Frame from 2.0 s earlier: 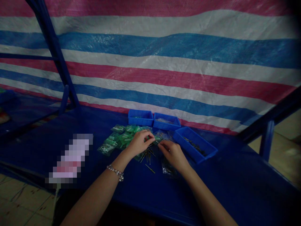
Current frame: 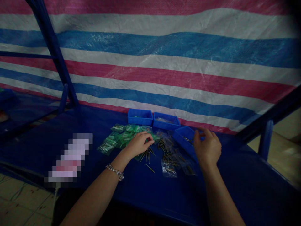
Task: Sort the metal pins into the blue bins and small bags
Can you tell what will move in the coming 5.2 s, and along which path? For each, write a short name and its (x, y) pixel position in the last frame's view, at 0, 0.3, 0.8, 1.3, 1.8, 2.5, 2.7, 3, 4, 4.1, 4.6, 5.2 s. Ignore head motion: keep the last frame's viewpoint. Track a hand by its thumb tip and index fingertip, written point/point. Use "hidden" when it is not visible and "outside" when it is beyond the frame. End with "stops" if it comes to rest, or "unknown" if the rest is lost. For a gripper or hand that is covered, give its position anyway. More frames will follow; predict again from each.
left hand: (154, 142)/(153, 142) (154, 142)/(153, 143) (153, 143)/(153, 144) (153, 144)/(153, 145) (153, 148)/(154, 146) (153, 140)/(153, 141) stops
right hand: (198, 132)/(198, 129) (183, 134)/(182, 134) (159, 149)/(161, 149) (161, 147)/(162, 143) (158, 149)/(157, 147) (159, 145)/(158, 146) (159, 144)/(158, 145) (159, 145)/(158, 147) (197, 129)/(194, 127) (202, 129)/(200, 126) (177, 137)/(174, 136) (167, 151)/(167, 144)

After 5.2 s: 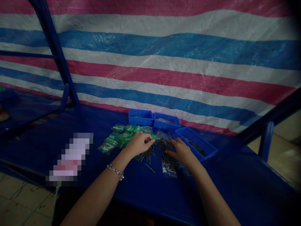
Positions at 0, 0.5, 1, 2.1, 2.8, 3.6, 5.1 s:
small metal pin: hidden hidden hidden (153, 152) (157, 143) stops
left hand: (155, 141)/(152, 143) (153, 142)/(152, 144) (152, 147)/(153, 147) (153, 149)/(151, 149) (154, 143)/(152, 146) (153, 142)/(155, 142) (153, 141)/(154, 142)
right hand: (167, 151)/(167, 144) (163, 150)/(162, 143) (159, 155)/(157, 155) (155, 154)/(155, 154) (161, 145)/(159, 146) stops

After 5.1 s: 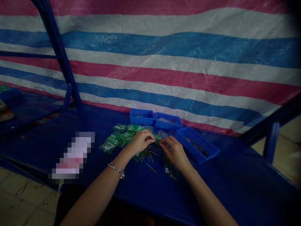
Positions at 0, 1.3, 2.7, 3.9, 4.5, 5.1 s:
right hand: (161, 145)/(160, 144) (162, 144)/(160, 143) (163, 143)/(162, 142) (161, 144)/(159, 144) (197, 130)/(196, 129) (200, 133)/(204, 128)

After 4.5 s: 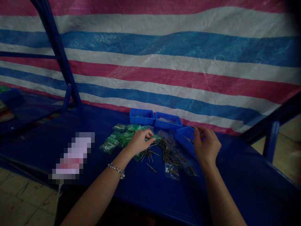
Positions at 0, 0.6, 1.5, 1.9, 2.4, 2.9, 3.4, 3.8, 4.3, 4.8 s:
small metal pin: hidden hidden (159, 147) (158, 144) (158, 144) (159, 142) (159, 140) (158, 142) (158, 142) (159, 140)
left hand: (155, 140)/(154, 138) (155, 145)/(155, 144) (157, 148)/(156, 147) (155, 143)/(156, 142) (156, 143)/(157, 142) (157, 140)/(154, 143) (157, 140)/(154, 143) (156, 139)/(155, 142) (156, 139)/(154, 142) (156, 139)/(153, 146)
right hand: (197, 129)/(196, 129) (200, 132)/(204, 128) (171, 139)/(170, 136) (161, 148)/(158, 145) (160, 146)/(158, 147) (161, 144)/(158, 146) (163, 142)/(162, 142) (160, 145)/(159, 147) (160, 146)/(159, 148) (165, 141)/(162, 144)

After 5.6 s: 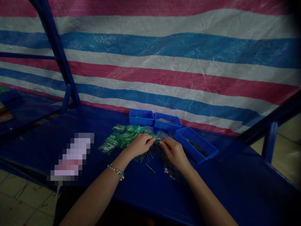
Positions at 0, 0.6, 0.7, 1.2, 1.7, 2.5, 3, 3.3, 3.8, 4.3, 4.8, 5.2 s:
left hand: (155, 139)/(151, 146) (155, 139)/(151, 144) (155, 141)/(152, 145) (156, 140)/(154, 148) (154, 134)/(154, 142) (153, 132)/(153, 140) (156, 149)/(158, 142) (157, 146)/(158, 145) (155, 138)/(155, 139) stops

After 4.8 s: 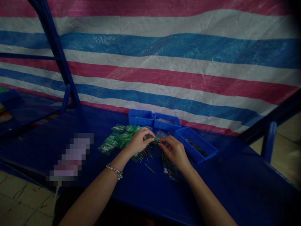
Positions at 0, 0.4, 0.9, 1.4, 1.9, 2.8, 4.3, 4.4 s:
left hand: (153, 139)/(155, 139) (153, 139)/(155, 139) (154, 139)/(155, 139) (154, 140)/(155, 139) (154, 138)/(153, 139) (110, 127)/(96, 120) (141, 135)/(143, 134) (141, 136)/(143, 134)
right hand: (161, 144)/(159, 143) (161, 144)/(159, 144) (161, 143)/(160, 142) (161, 143)/(160, 142) (161, 144)/(159, 142) (166, 140)/(165, 140) (176, 136)/(176, 133) (166, 141)/(166, 139)

